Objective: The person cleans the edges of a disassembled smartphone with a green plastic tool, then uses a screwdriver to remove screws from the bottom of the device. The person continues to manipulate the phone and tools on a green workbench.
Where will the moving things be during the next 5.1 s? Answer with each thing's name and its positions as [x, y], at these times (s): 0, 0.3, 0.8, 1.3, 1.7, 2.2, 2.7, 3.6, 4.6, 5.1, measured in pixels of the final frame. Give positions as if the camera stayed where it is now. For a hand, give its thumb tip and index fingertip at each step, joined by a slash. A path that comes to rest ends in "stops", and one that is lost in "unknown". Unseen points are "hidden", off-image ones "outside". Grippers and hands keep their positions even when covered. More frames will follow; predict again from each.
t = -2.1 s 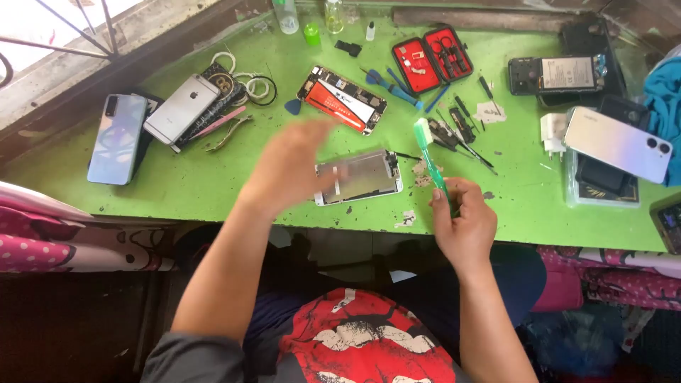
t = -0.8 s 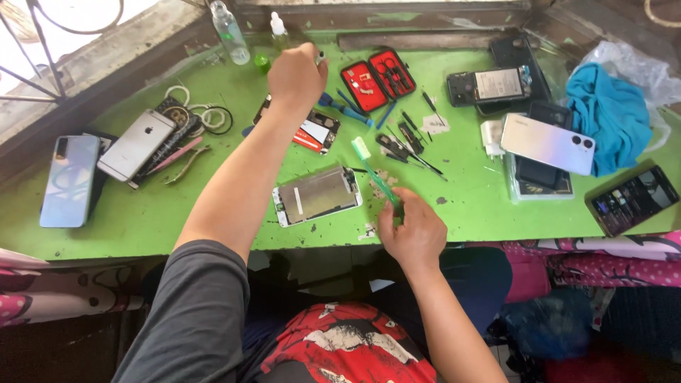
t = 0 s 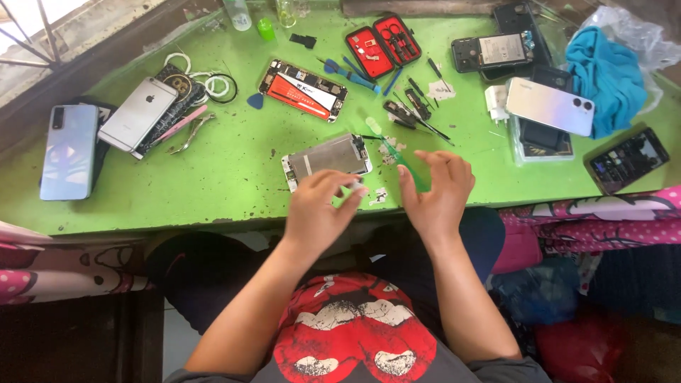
small dropper bottle: [356, 186] [373, 194] [358, 194] [368, 184] [388, 174] [418, 167] [432, 161] [432, 151] [419, 143] [420, 143]
left hand: [363, 193]/[359, 184] [376, 198]/[370, 194] [367, 197]/[360, 194] [374, 190]/[370, 180] [386, 179]/[380, 170] [417, 172]/[403, 166] [402, 178]/[391, 170] [385, 194]/[385, 178] [373, 187]/[383, 178] [373, 187]/[384, 179]
right hand: [402, 166]/[416, 157] [376, 188]/[384, 191] [366, 194]/[366, 190] [415, 155]/[412, 151] [419, 155]/[422, 140] [408, 175]/[415, 165] [424, 167]/[421, 154] [422, 159]/[421, 147] [415, 151]/[412, 142] [413, 149]/[412, 141]

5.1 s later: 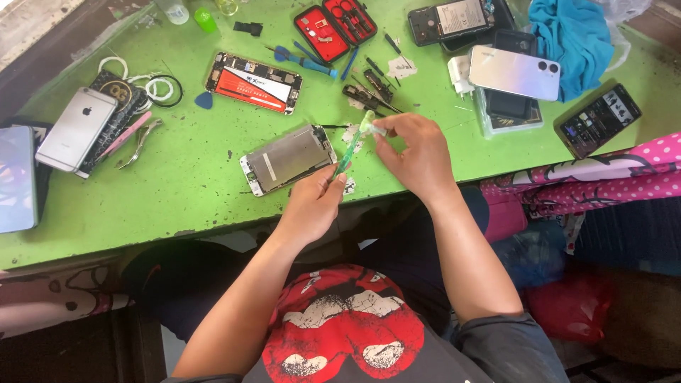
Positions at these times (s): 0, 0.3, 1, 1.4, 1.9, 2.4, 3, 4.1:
small dropper bottle: [378, 130] [378, 132] [426, 126] [423, 128] [417, 135] [414, 138] [371, 154] [245, 98]
left hand: [338, 181]/[350, 169] [338, 182]/[350, 170] [337, 179]/[337, 171] [340, 183]/[341, 161] [383, 133]/[385, 133] [404, 130]/[414, 126] [365, 150]/[373, 145] [213, 145]/[209, 117]
right hand: [376, 135]/[374, 127] [377, 137]/[373, 130] [426, 136]/[425, 121] [423, 137]/[422, 121] [412, 141]/[416, 129] [410, 146]/[419, 133] [374, 163]/[379, 151] [239, 112]/[244, 96]

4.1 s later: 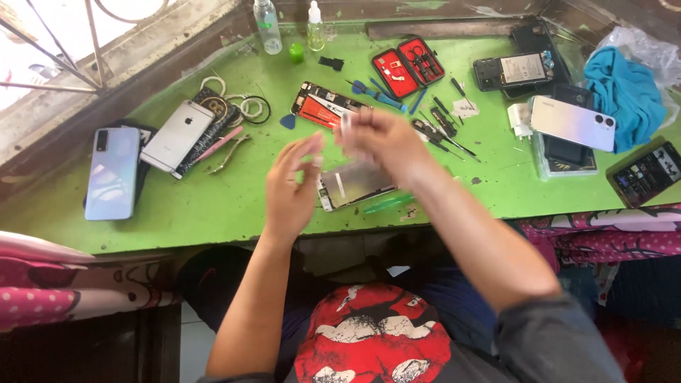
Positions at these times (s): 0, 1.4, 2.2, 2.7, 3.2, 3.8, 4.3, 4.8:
green toothbrush: [392, 201] [392, 195] [391, 190] [369, 199] [348, 202] [346, 202] [342, 204] [330, 201]
small dropper bottle: [347, 122] [337, 46] stops
phone screen assembly with metal backplate: [356, 183] [371, 177] [384, 176] [369, 179] stops
left hand: [315, 159]/[319, 135] [359, 206]/[365, 156] [367, 204]/[370, 143] [337, 205]/[320, 144] [338, 210]/[324, 151] [353, 210]/[330, 150] [341, 214]/[314, 156] [343, 211]/[324, 157]
right hand: [344, 133]/[343, 120] [410, 207]/[406, 190] [414, 213]/[416, 200] [392, 217]/[395, 196] [377, 216]/[378, 199] [372, 214]/[368, 197] [375, 224]/[372, 207] [368, 221]/[367, 207]

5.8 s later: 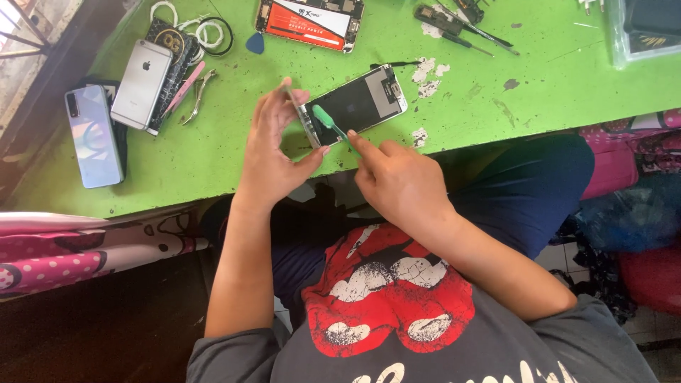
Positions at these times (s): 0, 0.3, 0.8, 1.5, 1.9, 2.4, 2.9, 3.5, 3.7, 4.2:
green toothbrush: [339, 132] [335, 128] [338, 128] [370, 139] [359, 138] [368, 143] [377, 127] [376, 111] [379, 128] [395, 114]
phone screen assembly with metal backplate: [353, 105] [355, 105] [354, 105] [350, 105] [349, 107] [340, 111] stops
left hand: [328, 147]/[286, 79] [325, 147]/[285, 84] [327, 145]/[283, 93] [324, 147]/[275, 93] [321, 145]/[274, 95] [321, 149]/[273, 100] [320, 150]/[277, 99] [321, 148]/[277, 97] stops
right hand: [363, 163]/[355, 142] [359, 164]/[347, 140] [360, 163]/[347, 138] [388, 170]/[384, 146] [380, 173]/[374, 150] [389, 176]/[380, 150] [396, 163]/[385, 134] [395, 147]/[380, 117] [400, 166]/[392, 140] [411, 151]/[405, 119]

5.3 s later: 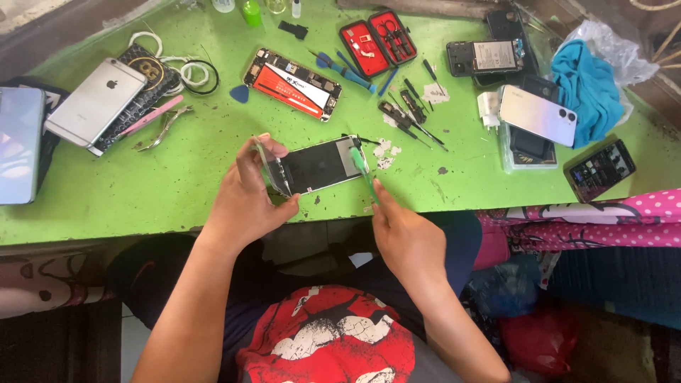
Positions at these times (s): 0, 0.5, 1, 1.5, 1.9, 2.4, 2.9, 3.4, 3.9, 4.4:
green toothbrush: [368, 178] [372, 181] [367, 178] [362, 171] [345, 168] [319, 189] [329, 202] [352, 195] [380, 187] [378, 181]
right hand: [379, 208]/[375, 181] [381, 212]/[377, 187] [377, 211]/[375, 186] [371, 200]/[367, 174] [353, 198]/[351, 173] [335, 220]/[330, 197] [344, 235]/[340, 211] [368, 231]/[364, 208] [395, 219]/[394, 198] [392, 212]/[391, 191]

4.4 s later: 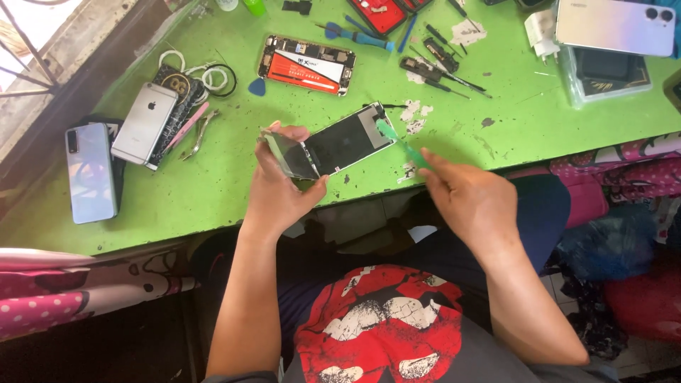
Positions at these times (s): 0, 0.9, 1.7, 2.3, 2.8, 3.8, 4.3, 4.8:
green toothbrush: [406, 148] [341, 153] [349, 176] [338, 172] [308, 168] [326, 192] [321, 210] [355, 172]
left hand: [320, 178]/[276, 127] [323, 176]/[276, 125] [325, 178]/[277, 126] [325, 177]/[277, 126] [329, 175]/[277, 131] [326, 177]/[303, 130] [329, 178]/[306, 133] [324, 177]/[276, 125]
right hand: [426, 179]/[423, 156] [364, 172]/[357, 157] [370, 194]/[364, 182] [358, 194]/[350, 180] [329, 203]/[321, 178] [342, 232]/[339, 204] [337, 252]/[332, 219] [376, 198]/[369, 175]

